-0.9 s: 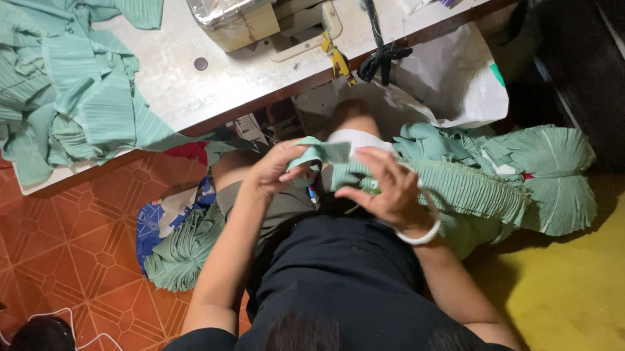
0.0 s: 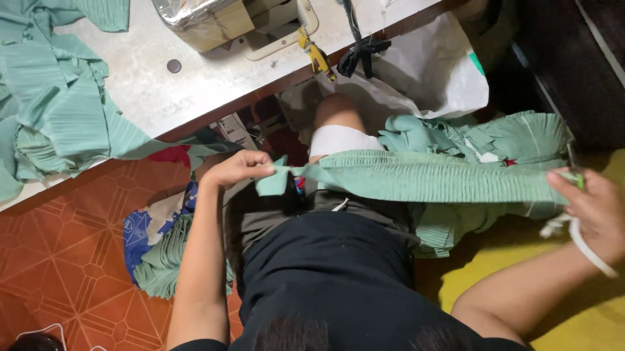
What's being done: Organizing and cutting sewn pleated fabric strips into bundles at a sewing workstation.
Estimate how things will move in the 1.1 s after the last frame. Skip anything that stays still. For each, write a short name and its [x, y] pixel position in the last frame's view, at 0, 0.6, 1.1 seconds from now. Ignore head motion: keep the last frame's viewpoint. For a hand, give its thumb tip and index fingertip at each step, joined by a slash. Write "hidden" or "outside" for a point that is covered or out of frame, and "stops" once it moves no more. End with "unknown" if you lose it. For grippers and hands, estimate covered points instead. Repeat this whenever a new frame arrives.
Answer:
mint green pleated fabric strip: [420, 181] [384, 174] [415, 177]
green-handled thread snips: [573, 173] [393, 147] [337, 163]
left hand: [273, 171]/[264, 179] [299, 158]/[294, 166] [303, 161]/[297, 168]
right hand: [551, 179]/[552, 177] [378, 153]/[393, 136] [330, 169]/[333, 157]

